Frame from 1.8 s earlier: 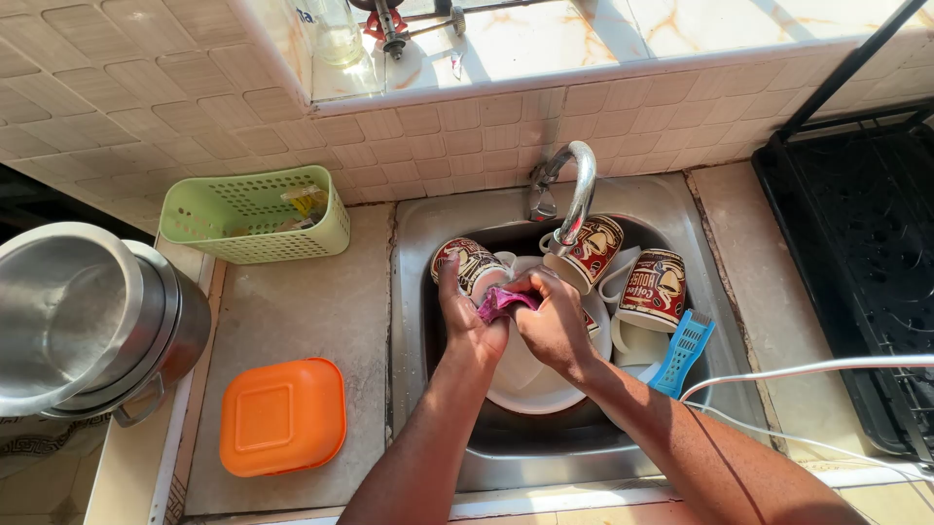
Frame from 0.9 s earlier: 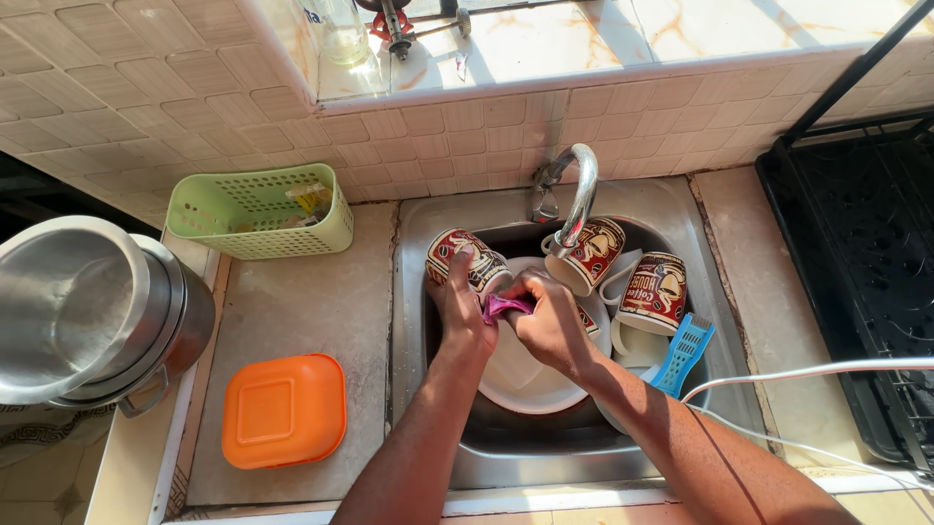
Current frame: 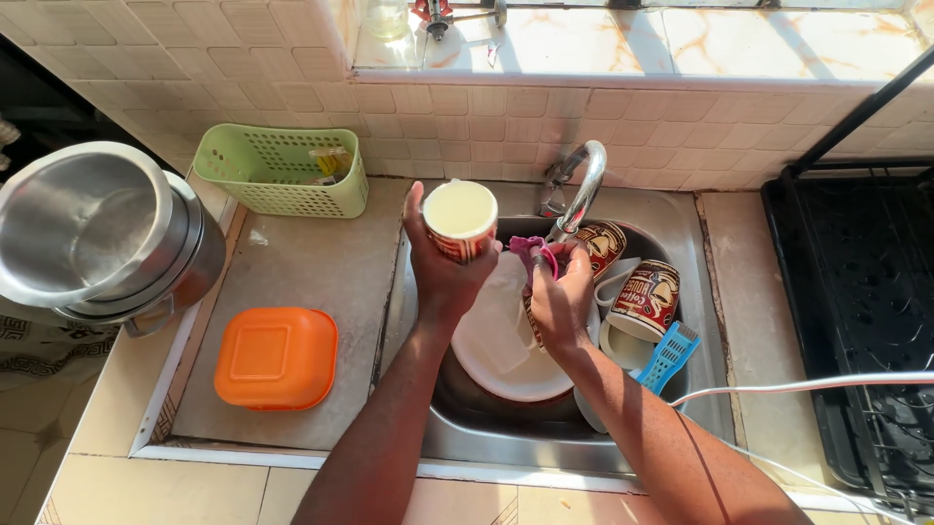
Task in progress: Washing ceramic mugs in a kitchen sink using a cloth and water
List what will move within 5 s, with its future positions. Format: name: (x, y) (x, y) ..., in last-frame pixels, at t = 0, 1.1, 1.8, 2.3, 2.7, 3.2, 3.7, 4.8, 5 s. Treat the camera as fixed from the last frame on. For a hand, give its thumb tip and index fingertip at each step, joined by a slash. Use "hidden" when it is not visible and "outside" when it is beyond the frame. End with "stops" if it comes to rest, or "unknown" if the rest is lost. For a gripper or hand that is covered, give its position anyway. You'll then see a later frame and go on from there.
red and cream coffee-print mug: (460, 223) (391, 307) (28, 507) (39, 502) (54, 487) stops
red and cream coffee-print mug: (531, 319) (531, 319) (531, 319) (531, 319) (531, 319) (543, 317) (545, 316) (500, 254) (487, 244)
purple dishcloth: (536, 252) (494, 275) (510, 282) (536, 267) (549, 254) (555, 246) (548, 246) (567, 241) (553, 247)
left hand: (492, 247)/(413, 186) (428, 346)/(333, 273) (100, 473)/outside (111, 493)/outside outside (543, 376)/(529, 329) (558, 358)/(541, 277) (520, 289)/(476, 240) (512, 269)/(450, 236)
right hand: (535, 252)/(545, 253) (498, 272)/(510, 271) (506, 273)/(520, 271) (540, 260)/(554, 258) (555, 249)/(568, 244) (570, 250)/(576, 245) (562, 253)/(568, 245) (579, 247)/(587, 241) (568, 252)/(577, 241)

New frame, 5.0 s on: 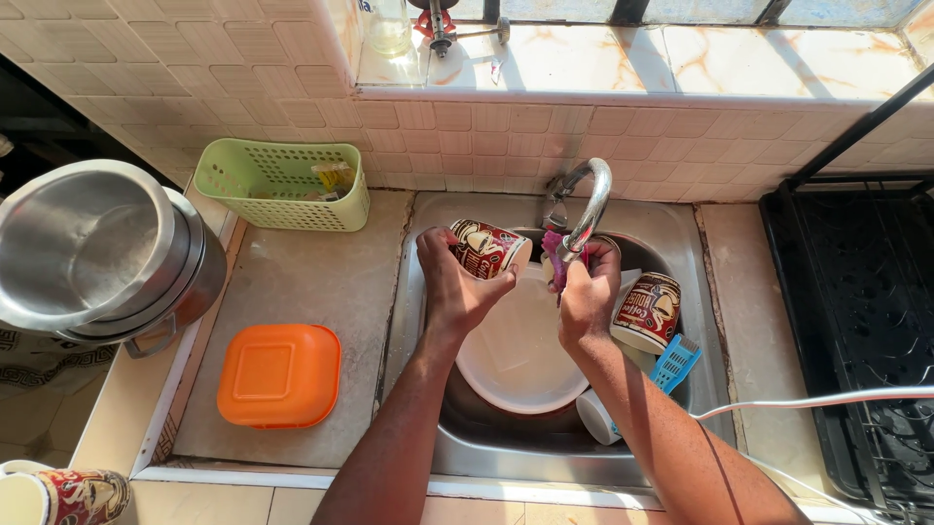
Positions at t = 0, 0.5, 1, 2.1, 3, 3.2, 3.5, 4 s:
red and cream coffee-print mug: (489, 251) (506, 254) (491, 271) (499, 282) stops
purple dishcloth: (556, 255) (531, 281) (499, 306) hidden (515, 328) hidden hidden hidden
left hand: (515, 278)/(454, 245) (532, 270)/(473, 244) (472, 233)/(457, 252) (478, 238)/(487, 251) (476, 248)/(471, 244) (470, 248)/(464, 247) (459, 235)/(470, 239) (479, 248)/(478, 241)
right hand: (571, 261)/(581, 250) (525, 277)/(516, 274) (498, 294)/(486, 277) (503, 312)/(490, 302) (506, 300)/(503, 295) (475, 291)/(476, 271) (489, 317)/(480, 325) (497, 327)/(492, 332)

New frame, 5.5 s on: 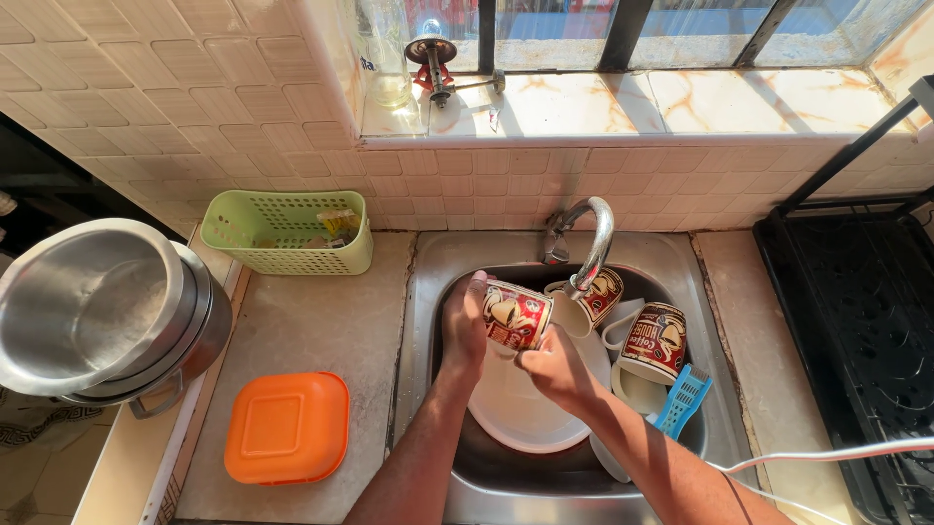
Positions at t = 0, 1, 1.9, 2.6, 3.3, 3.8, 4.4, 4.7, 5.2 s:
right hand: (497, 354)/(487, 345) (505, 340)/(500, 315) (489, 345)/(469, 314) (500, 358)/(507, 370) (496, 358)/(494, 324) (503, 355)/(497, 365) (507, 349)/(500, 315) (481, 338)/(476, 319) (491, 345)/(489, 354)

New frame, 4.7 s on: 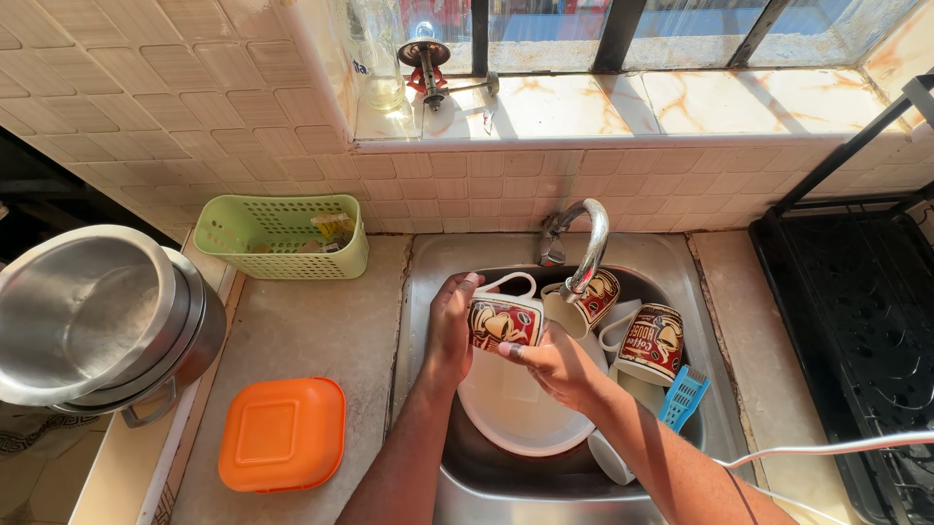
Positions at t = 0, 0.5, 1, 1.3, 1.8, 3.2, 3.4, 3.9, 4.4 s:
left hand: (475, 274)/(484, 277) (497, 288)/(493, 287) (507, 293)/(496, 278) (514, 300)/(497, 272) (509, 280)/(511, 285) (496, 302)/(497, 294) (483, 293)/(490, 284) (470, 275)/(495, 291) (497, 288)/(497, 322)
right hand: (478, 340)/(473, 322) (488, 348)/(487, 356) (502, 344)/(492, 356) (521, 361)/(506, 334) (504, 361)/(492, 348) (514, 368)/(499, 324) (520, 370)/(509, 344) (507, 347)/(499, 301) (518, 369)/(493, 328)

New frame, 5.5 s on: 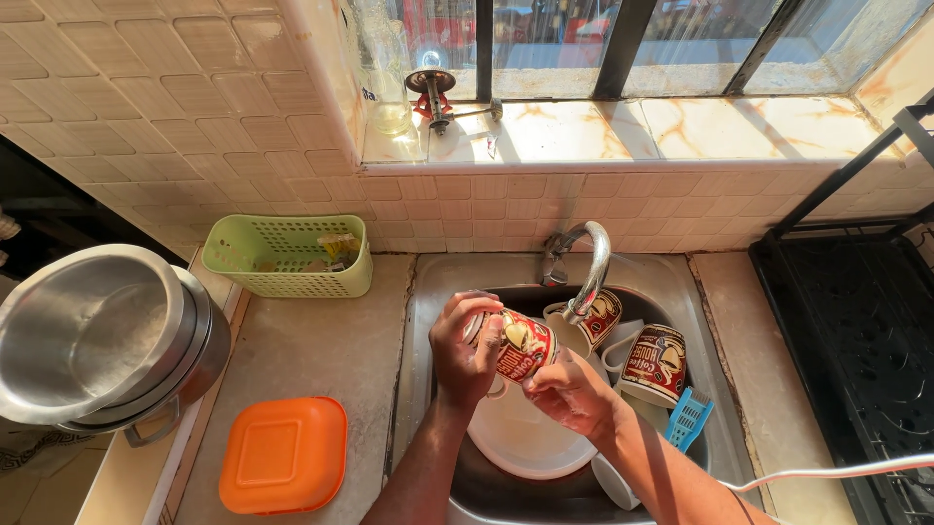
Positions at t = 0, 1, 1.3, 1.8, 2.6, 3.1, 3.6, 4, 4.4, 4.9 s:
left hand: (494, 319)/(497, 311) (492, 313)/(501, 311) (487, 318)/(488, 317) (483, 313)/(497, 308) (479, 294)/(495, 321) (480, 297)/(495, 315) (493, 305)/(489, 309) (484, 304)/(490, 307) (495, 302)/(499, 313) (509, 311)/(508, 320)
right hand: (530, 383)/(506, 357) (517, 387)/(510, 387) (515, 380)/(491, 350) (480, 374)/(488, 375) (509, 391)/(495, 385) (508, 384)/(482, 373) (516, 393)/(491, 380) (503, 382)/(486, 347) (519, 384)/(499, 347) (507, 385)/(488, 359)

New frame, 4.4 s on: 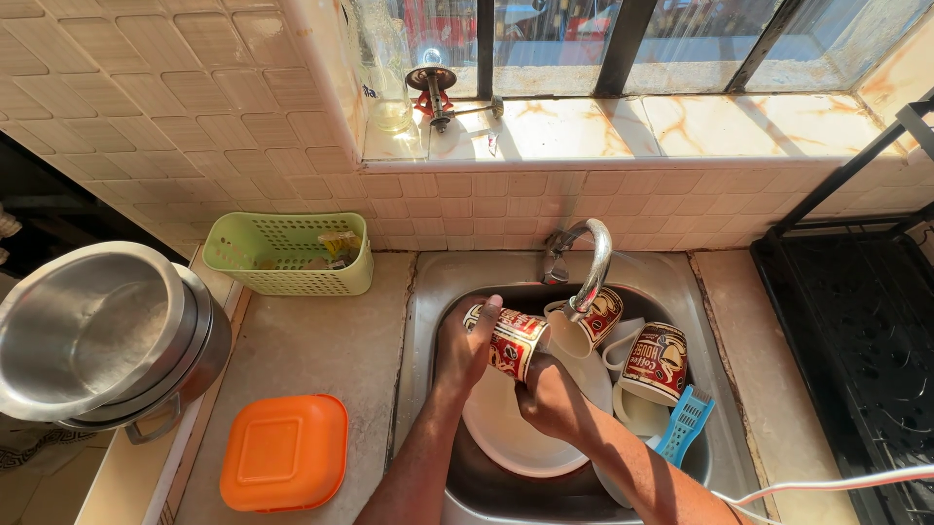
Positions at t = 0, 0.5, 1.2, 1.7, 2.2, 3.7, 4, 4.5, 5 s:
left hand: (495, 298)/(499, 310) (509, 307)/(508, 316) (479, 317)/(486, 318) (472, 322)/(478, 318) (493, 303)/(504, 311) (496, 298)/(509, 322) (500, 306)/(507, 314) (479, 304)/(486, 301) (481, 311)/(490, 325)
right hand: (519, 380)/(499, 344) (507, 382)/(488, 356) (504, 391)/(490, 383) (513, 357)/(494, 349) (497, 374)/(496, 382) (524, 373)/(500, 338) (529, 387)/(501, 363) (509, 365)/(495, 332) (497, 382)/(485, 349)

